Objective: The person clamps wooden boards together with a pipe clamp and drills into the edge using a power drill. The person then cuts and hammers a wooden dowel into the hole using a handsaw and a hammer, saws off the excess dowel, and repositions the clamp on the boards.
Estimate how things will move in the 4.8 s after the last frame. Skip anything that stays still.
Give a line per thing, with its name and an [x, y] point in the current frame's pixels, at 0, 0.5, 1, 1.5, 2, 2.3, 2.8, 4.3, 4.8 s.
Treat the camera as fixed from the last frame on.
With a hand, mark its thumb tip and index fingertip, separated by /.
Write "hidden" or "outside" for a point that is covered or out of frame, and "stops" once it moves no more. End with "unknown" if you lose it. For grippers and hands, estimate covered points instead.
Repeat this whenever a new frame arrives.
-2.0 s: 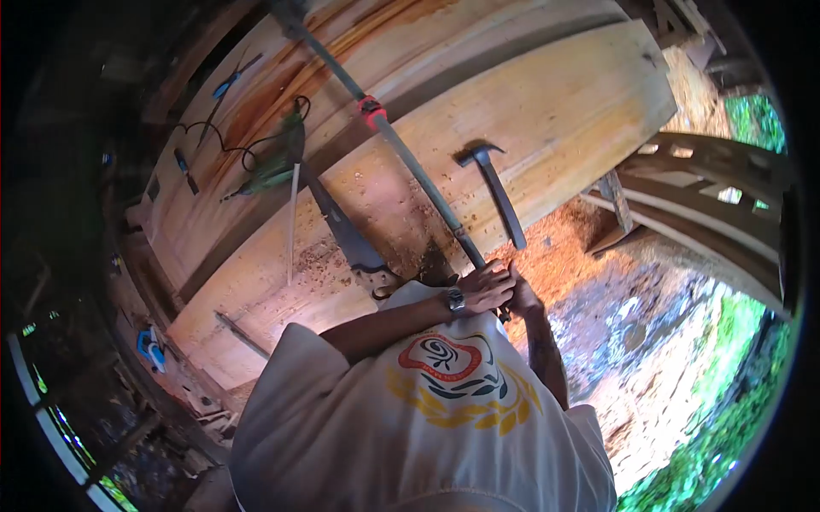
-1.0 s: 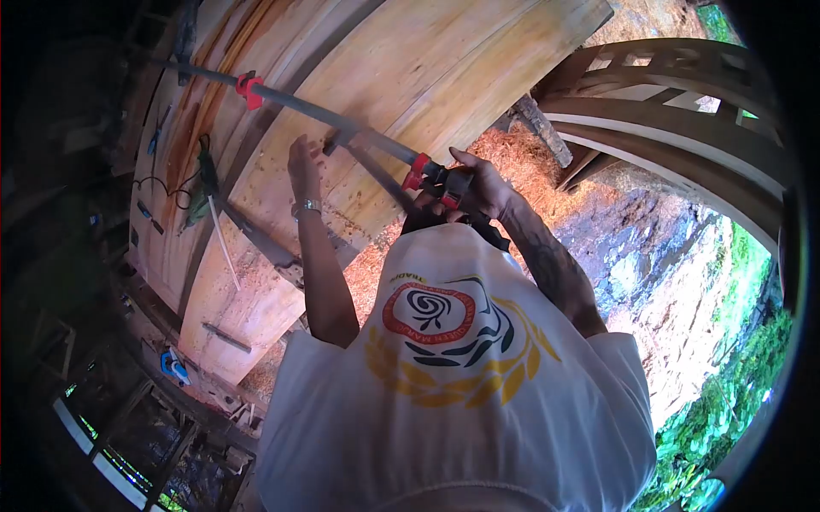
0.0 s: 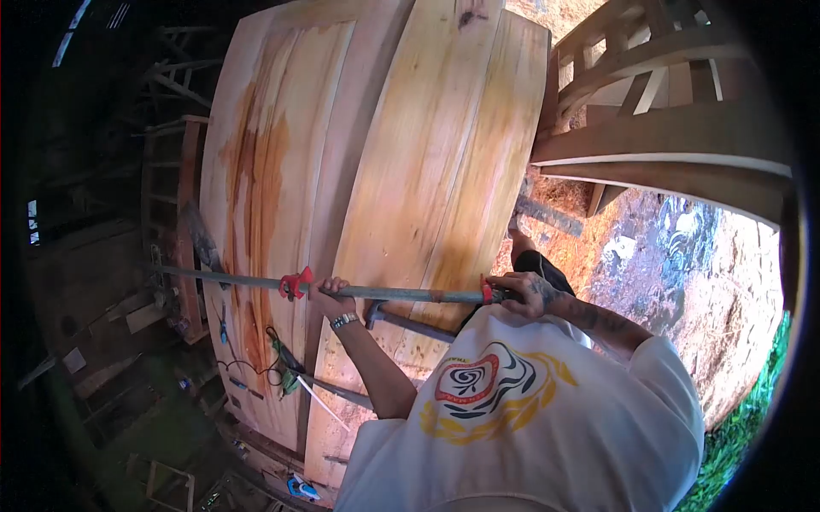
pipe clamp with red jaws: [336, 291] [374, 92] [436, 30] [435, 23] [446, 20] [449, 23] [443, 35] [430, 36] [432, 34]
left hand: [318, 278]/[320, 286] [342, 91]/[345, 97] [424, 35]/[425, 36] [422, 28]/[424, 35] [464, 25]/[459, 34] [529, 66]/[527, 57] [546, 83]/[548, 76] stops
right hand: [509, 306]/[494, 281] [543, 147]/[528, 136] [579, 105]/[566, 100] [569, 84]/[558, 84] [569, 72]/[561, 76] [569, 75]/[563, 83] [590, 115]/[581, 126] [587, 92]/[582, 88] [585, 96]/[580, 91]

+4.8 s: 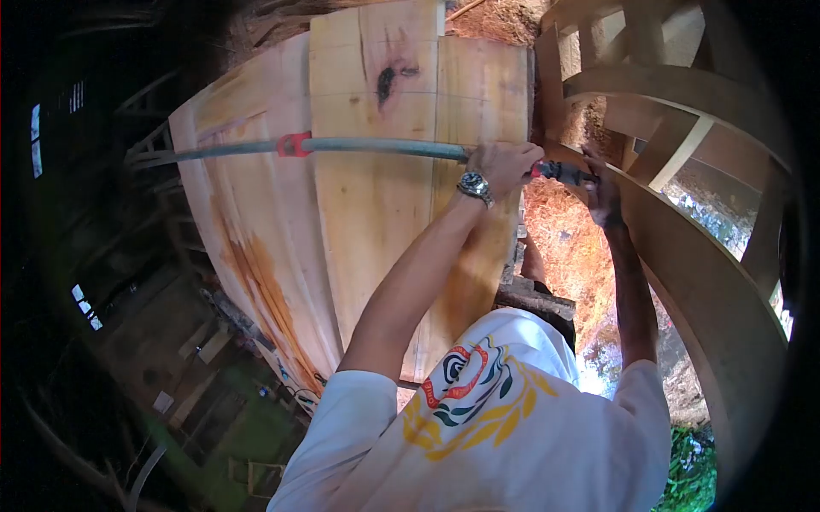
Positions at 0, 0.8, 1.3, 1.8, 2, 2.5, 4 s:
right hand: [589, 180]/[585, 157] [594, 169]/[586, 190] [580, 156]/[581, 170] [581, 180]/[588, 157] [583, 180]/[589, 151] [583, 176]/[577, 186] [605, 152]/[596, 159]

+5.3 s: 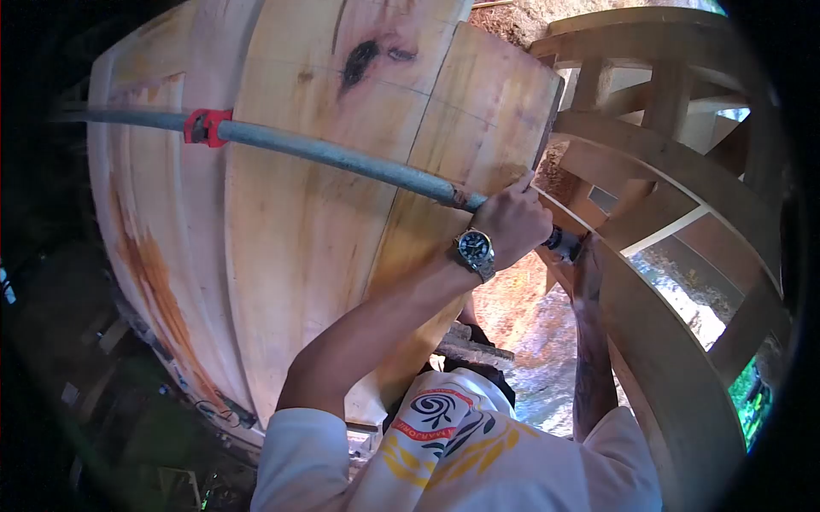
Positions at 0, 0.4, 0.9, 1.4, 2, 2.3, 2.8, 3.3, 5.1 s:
pipe clamp with red jaws: [275, 141] [292, 122] [290, 120] [290, 135] [293, 139] [287, 137] [285, 130] [287, 128] [283, 102]
left hand: [532, 225]/[528, 222] [546, 227]/[540, 229] [547, 225]/[543, 229] [534, 219]/[535, 220] [530, 221]/[536, 216] [535, 217]/[538, 215] [531, 216]/[533, 214] [529, 220]/[532, 218] [336, 417]/[334, 416]
right hand: [592, 229]/[570, 239] [600, 226]/[581, 256] [559, 231]/[574, 251] [594, 258]/[584, 233] [575, 246]/[556, 225] [584, 250]/[559, 223] [589, 229]/[570, 261] [573, 232]/[573, 255] [560, 267]/[543, 265]

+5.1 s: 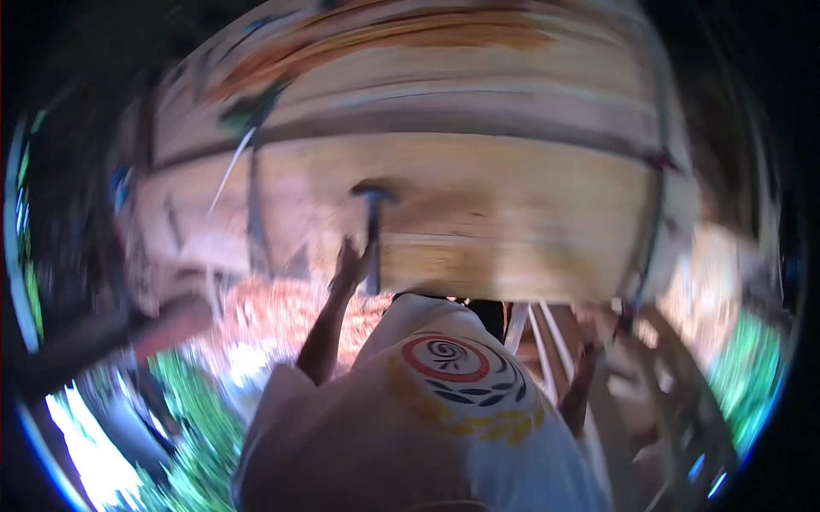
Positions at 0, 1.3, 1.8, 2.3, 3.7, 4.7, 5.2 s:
claw hammer: [373, 236] [526, 334] [535, 337] [468, 404] [548, 314] [560, 297] [575, 290]
left hand: [367, 244]/[349, 239] [606, 250]/[630, 231] [607, 249]/[629, 231] [621, 211]/[638, 194] [616, 174]/[618, 151] [615, 126]/[612, 104] [634, 173]/[638, 151]
right hand: [603, 342]/[597, 335] [564, 334]/[563, 339] [573, 334]/[572, 340] [501, 398]/[503, 398] [584, 304]/[578, 299] [602, 287]/[593, 289] [621, 285]/[618, 290]

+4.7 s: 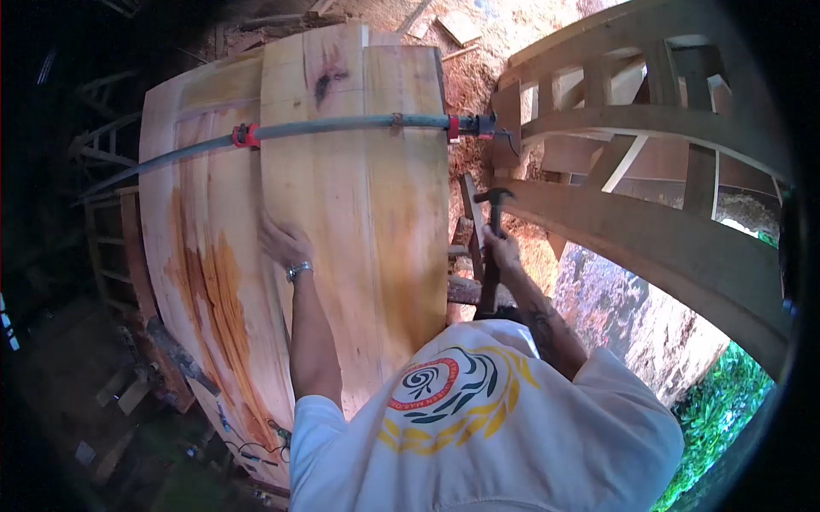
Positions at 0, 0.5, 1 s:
claw hammer: [493, 243] [496, 223] [476, 211]
left hand: [287, 216]/[263, 214] [338, 192]/[310, 181] [341, 191]/[314, 182]
right hand: [484, 226]/[485, 235] [482, 220]/[488, 225] [462, 215]/[467, 214]

